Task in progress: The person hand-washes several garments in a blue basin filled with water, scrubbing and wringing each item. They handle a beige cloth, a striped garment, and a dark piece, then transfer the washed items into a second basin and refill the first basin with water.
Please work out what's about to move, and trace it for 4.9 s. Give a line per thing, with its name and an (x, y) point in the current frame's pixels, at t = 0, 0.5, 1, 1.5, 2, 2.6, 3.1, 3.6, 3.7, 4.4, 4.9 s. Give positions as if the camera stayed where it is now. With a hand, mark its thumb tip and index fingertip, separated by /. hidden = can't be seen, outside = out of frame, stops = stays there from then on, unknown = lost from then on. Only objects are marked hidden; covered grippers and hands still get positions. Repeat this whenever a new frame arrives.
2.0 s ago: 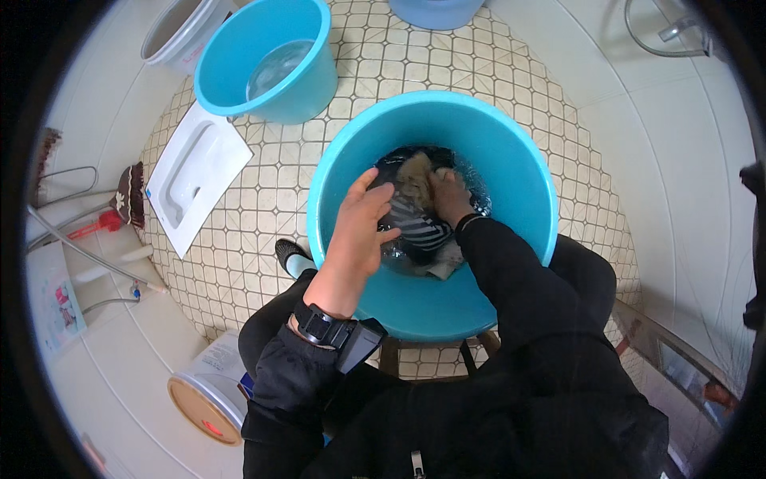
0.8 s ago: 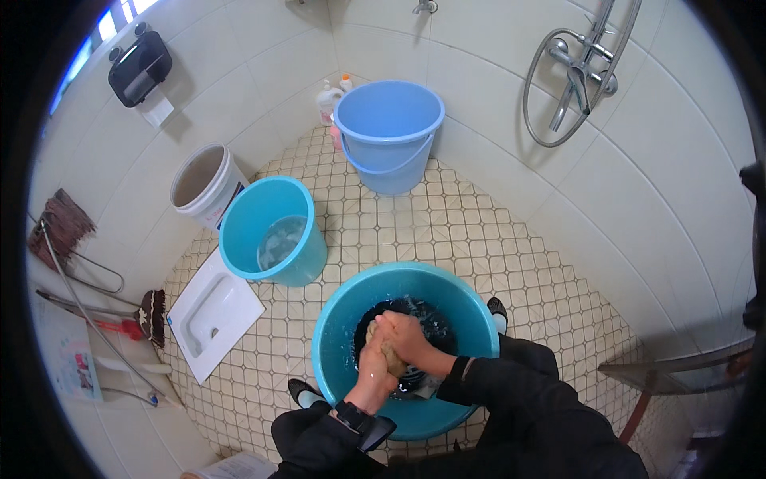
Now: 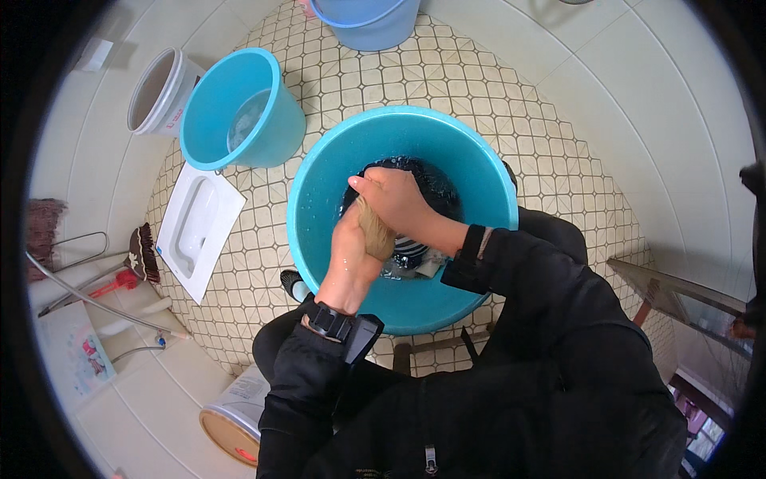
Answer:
beige cloth: (376, 231) (364, 185) (381, 235) (364, 219) (358, 174) (374, 184) (402, 190) (428, 194) (423, 185) (378, 214) (342, 257)
left hand: (359, 196)/(380, 188) (318, 187)/(337, 187) (345, 196)/(371, 189) (329, 186)/(355, 185) (337, 204)/(329, 186) (285, 190)/(297, 187) (354, 205)/(355, 194) (359, 204)/(366, 195) (362, 202)/(366, 189) (336, 183)/(356, 181) (363, 196)/(380, 193)
right hand: (355, 187)/(370, 196) (374, 181)/(365, 164) (351, 192)/(360, 192) (349, 179)/(360, 190) (391, 141)/(392, 146) (387, 169)/(382, 138) (423, 190)/(412, 174) (429, 192)/(420, 194) (425, 185)/(413, 187) (359, 208)/(341, 198) (338, 227)/(352, 221)

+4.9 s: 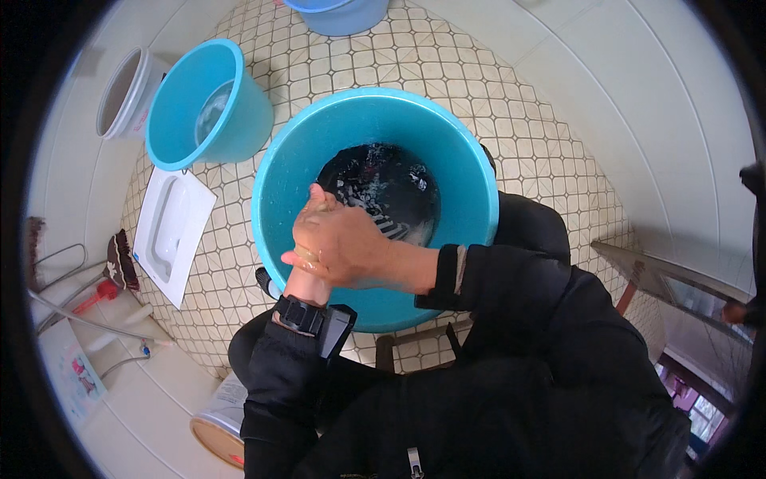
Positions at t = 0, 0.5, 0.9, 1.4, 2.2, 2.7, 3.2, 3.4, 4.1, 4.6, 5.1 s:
beige cloth: (311, 254) (343, 191) (350, 183) (334, 204) (338, 188) (327, 200) (353, 227) (355, 200) (401, 181) (369, 198) (356, 231)
left hand: (331, 188)/(349, 183) (338, 188)/(312, 173) (321, 200)/(317, 183) (285, 191)/(296, 189) (294, 199)/(307, 181) (301, 185)/(334, 187) (318, 196)/(347, 189) (317, 177)/(337, 180) (314, 187)/(330, 184) (331, 178)/(344, 172) (322, 187)/(345, 182)
right hand: (305, 223)/(320, 216) (349, 197)/(341, 170) (342, 165)/(342, 154) (346, 183)/(345, 182) (361, 142)/(352, 145) (299, 254)/(309, 234) (329, 179)/(341, 188) (349, 143)/(368, 164) (402, 193)/(400, 188) (364, 158)/(353, 161) (320, 205)/(334, 201)

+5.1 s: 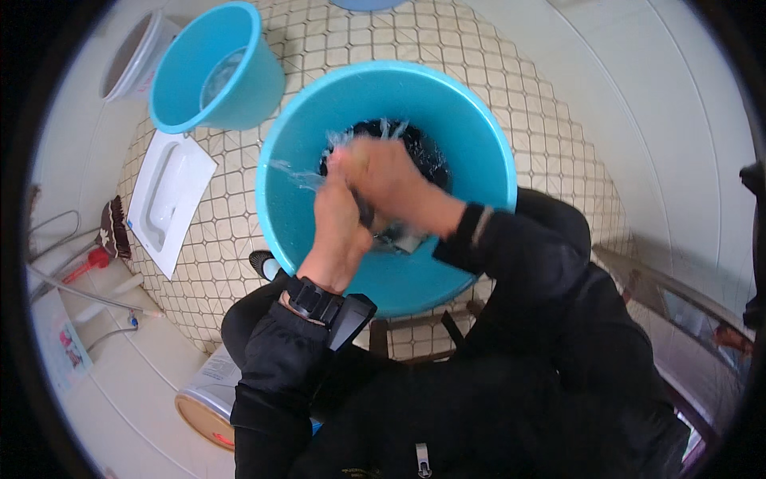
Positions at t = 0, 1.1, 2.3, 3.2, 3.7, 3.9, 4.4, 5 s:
beige cloth: (367, 208) (349, 168) (401, 141) (382, 167) (341, 173) (371, 201) (368, 211) (348, 205)
left hand: (334, 160)/(359, 156) (315, 149)/(353, 147) (318, 155)/(331, 157) (331, 150)/(351, 145) (317, 158)/(349, 173) (337, 157)/(367, 154) (337, 160)/(368, 157) (301, 163)/(372, 165)
right hand: (332, 177)/(347, 175) (306, 223)/(312, 212) (402, 142)/(403, 131) (374, 146)/(358, 141) (315, 234)/(315, 220) (343, 145)/(356, 150) (343, 157)/(354, 164) (330, 190)/(313, 163)

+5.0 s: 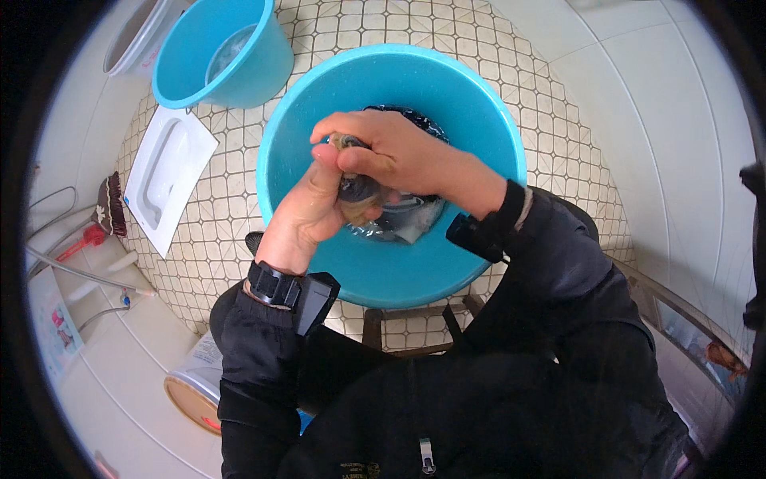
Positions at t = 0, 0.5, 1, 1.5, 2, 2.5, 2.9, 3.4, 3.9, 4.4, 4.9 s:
beige cloth: (356, 189) (361, 161) (372, 164) (380, 166) outside hidden hidden hidden hidden hidden hidden
pale pink garment: (413, 223) (413, 223) (413, 223) (413, 223) (413, 223) (413, 223) (409, 219) (393, 209) (389, 163) (398, 174) (369, 170)
left hand: (310, 142)/(381, 150) (334, 121)/(371, 142) (355, 146)/(390, 175) (350, 123)/(351, 135) (354, 134)/(361, 140) (355, 145)/(357, 154) (354, 149)/(361, 157) (348, 134)/(359, 148) (379, 173)/(380, 156) (344, 182)/(342, 167) (355, 175)/(346, 141)
right hand: (339, 172)/(320, 143) (324, 148)/(342, 150) (362, 120)/(365, 158) (371, 108)/(362, 134) outside (404, 186)/(404, 189) (416, 219)/(413, 214) (435, 186)/(442, 178) (442, 145)/(425, 132) (379, 194)/(376, 175) (371, 142)/(379, 137)

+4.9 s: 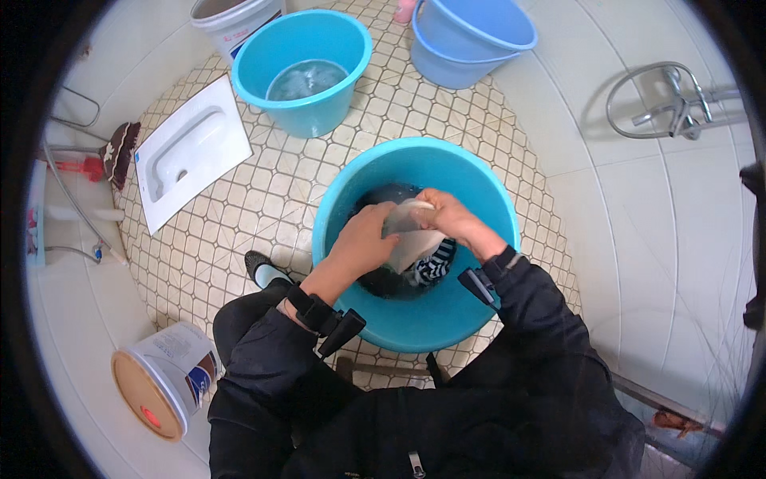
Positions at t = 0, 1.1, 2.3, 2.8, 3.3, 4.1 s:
pale pink garment: (412, 235) (422, 245) (373, 201) (391, 211) (373, 208) (420, 209)
left hand: (396, 235)/(395, 206) (408, 197)/(401, 187) (355, 189)/(366, 186) (377, 193)/(379, 193) (339, 156)/(364, 159) (385, 202)/(363, 198)
right hand: (410, 213)/(414, 210) (442, 237)/(421, 220) (381, 229)/(400, 190) (392, 210)/(403, 206) (421, 243)/(418, 227) (472, 177)/(463, 182)

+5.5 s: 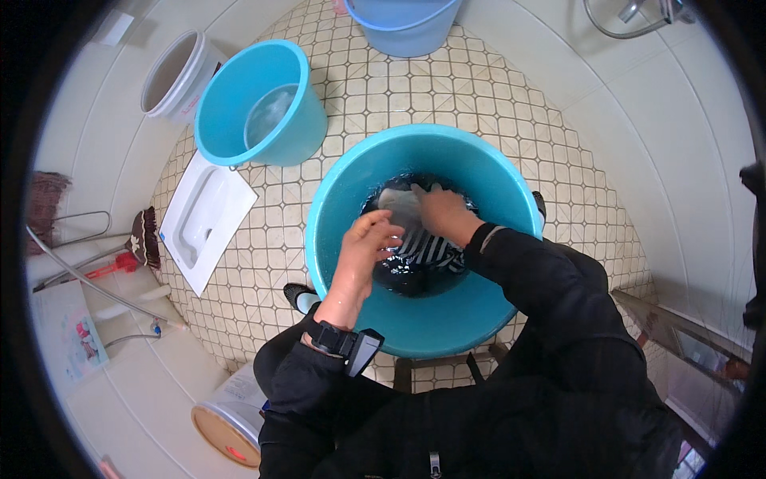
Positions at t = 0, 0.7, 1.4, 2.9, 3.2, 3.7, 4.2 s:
pale pink garment: (401, 207) (415, 216) (397, 215) (372, 231) (371, 216) (396, 209) (419, 202)
left hand: (385, 220)/(391, 214) (385, 230)/(392, 226) (377, 206)/(365, 193) (374, 223)/(382, 208) (368, 230)/(383, 225) (368, 212)/(372, 208) (392, 237)/(395, 229)
right hand: (427, 218)/(414, 189) (419, 209)/(421, 208) (416, 202)/(408, 180) (367, 288)/(360, 271) (366, 260)/(370, 240) (403, 186)/(413, 178) (409, 224)/(399, 207)

